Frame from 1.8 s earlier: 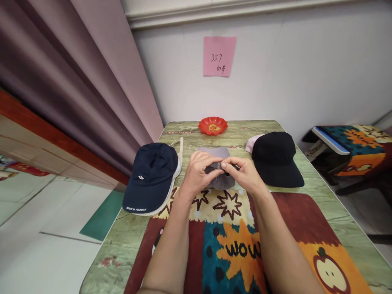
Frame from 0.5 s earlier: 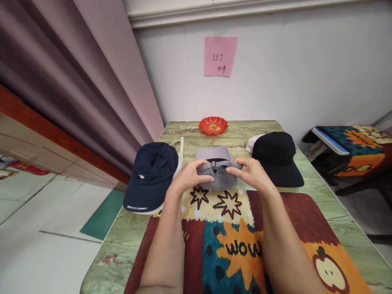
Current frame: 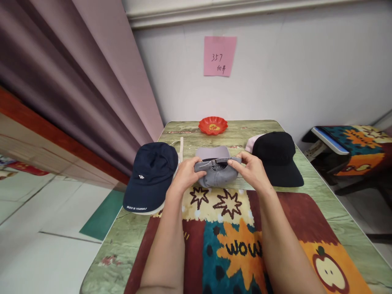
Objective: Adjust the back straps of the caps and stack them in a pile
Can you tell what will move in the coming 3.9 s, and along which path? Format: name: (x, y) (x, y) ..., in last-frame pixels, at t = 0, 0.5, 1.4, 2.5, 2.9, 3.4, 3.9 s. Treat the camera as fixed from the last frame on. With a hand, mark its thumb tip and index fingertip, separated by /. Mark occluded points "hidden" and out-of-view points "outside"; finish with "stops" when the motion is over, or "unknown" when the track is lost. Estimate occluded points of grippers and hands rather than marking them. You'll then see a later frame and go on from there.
gray cap with white lettering: (216, 170) (232, 188) (202, 158) hidden (303, 139) (283, 150) (283, 150)
left hand: (203, 172)/(203, 169) (191, 152)/(204, 155) (179, 145)/(186, 140) (205, 150)/(207, 150) (205, 150)/(206, 151) (199, 151)/(197, 151) (153, 162)/(141, 160)
right hand: (229, 161)/(236, 166) (268, 175)/(243, 156) (236, 149)/(228, 160) unknown

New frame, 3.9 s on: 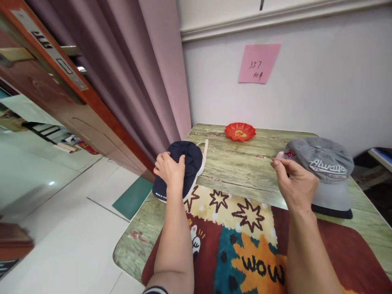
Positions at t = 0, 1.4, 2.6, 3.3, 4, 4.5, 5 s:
navy blue cap: (183, 166) (185, 164) (264, 186) (252, 188) (255, 175) (259, 161) (248, 164)
left hand: (181, 157)/(172, 154) (175, 151)/(176, 154) (226, 150)/(236, 156) (221, 148)/(236, 152) (228, 155)/(224, 161) (235, 157)/(235, 156) (231, 165)/(229, 162)
right hand: (275, 162)/(274, 160) (269, 161)/(267, 161) (308, 161)/(279, 149) (289, 156)/(281, 154) (298, 155)/(296, 160) unknown

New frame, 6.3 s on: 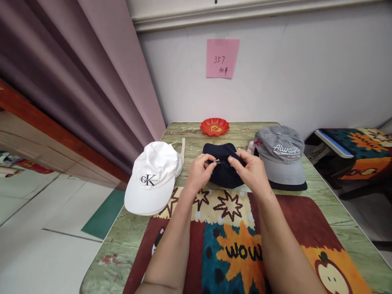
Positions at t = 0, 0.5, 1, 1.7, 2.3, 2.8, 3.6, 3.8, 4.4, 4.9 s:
right hand: (229, 158)/(230, 163) (224, 161)/(225, 165) (222, 161)/(224, 166) (231, 161)/(226, 161) (227, 159)/(226, 163) (226, 160)/(225, 165) (226, 162)/(225, 169) (226, 164)/(226, 170) (227, 162)/(226, 168) (225, 163)/(223, 168)

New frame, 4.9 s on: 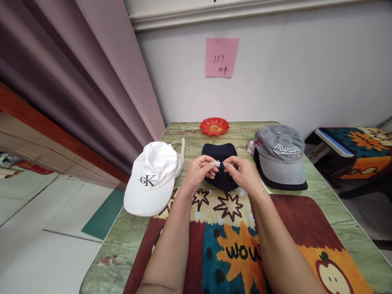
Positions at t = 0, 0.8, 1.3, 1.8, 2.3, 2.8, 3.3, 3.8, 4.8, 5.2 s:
right hand: (225, 163)/(223, 168) (223, 164)/(221, 168) (223, 164)/(221, 168) (223, 165)/(221, 168) (222, 164)/(220, 168) (224, 165)/(222, 167) (223, 165)/(221, 168) (222, 165)/(220, 168) (217, 168)/(212, 164) (217, 167)/(215, 163)

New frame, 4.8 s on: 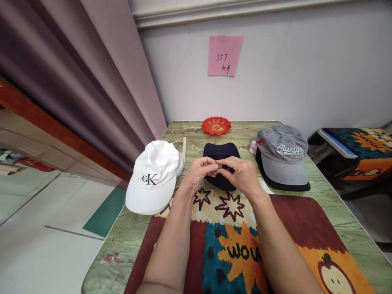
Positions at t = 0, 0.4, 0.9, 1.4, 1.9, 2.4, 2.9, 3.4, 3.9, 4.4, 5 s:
left hand: (221, 166)/(216, 167) (217, 164)/(212, 167) (209, 161)/(203, 161) (208, 162)/(206, 160) (218, 167)/(214, 165) (219, 165)/(216, 168) (219, 165)/(216, 168) (219, 168)/(219, 167) (218, 169)/(216, 170) (208, 162)/(211, 160) (208, 166)/(207, 164)
right hand: (220, 167)/(215, 163) (219, 167)/(217, 162) (221, 170)/(219, 156) (232, 172)/(229, 167) (231, 170)/(228, 167) (230, 171)/(227, 167) (226, 170)/(225, 167) (226, 170)/(223, 167) (226, 173)/(223, 168) (251, 160)/(242, 155) (241, 166)/(237, 160)

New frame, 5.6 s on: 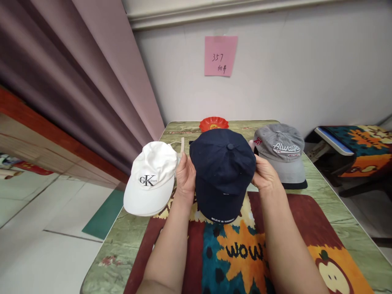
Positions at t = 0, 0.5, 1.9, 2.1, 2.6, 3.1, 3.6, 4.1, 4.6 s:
navy blue cap: (222, 172) (223, 174) (222, 174) (221, 178) (217, 177) (208, 156) (216, 168) (223, 163) (296, 104)
left hand: (185, 150)/(200, 146) (196, 153)/(206, 152) (194, 156)/(197, 156) (185, 154)/(199, 163) (197, 156)/(197, 155) (178, 145)/(178, 141) (187, 151)/(195, 150) (183, 146)/(196, 147) (186, 148)/(195, 151)
right hand: (244, 151)/(242, 149) (248, 149)/(247, 147) (244, 152)/(241, 151) (240, 156)/(237, 153) (239, 155)/(233, 150) (241, 160)/(236, 156) (243, 157)/(240, 156) (254, 151)/(250, 150) (318, 142)/(312, 137)

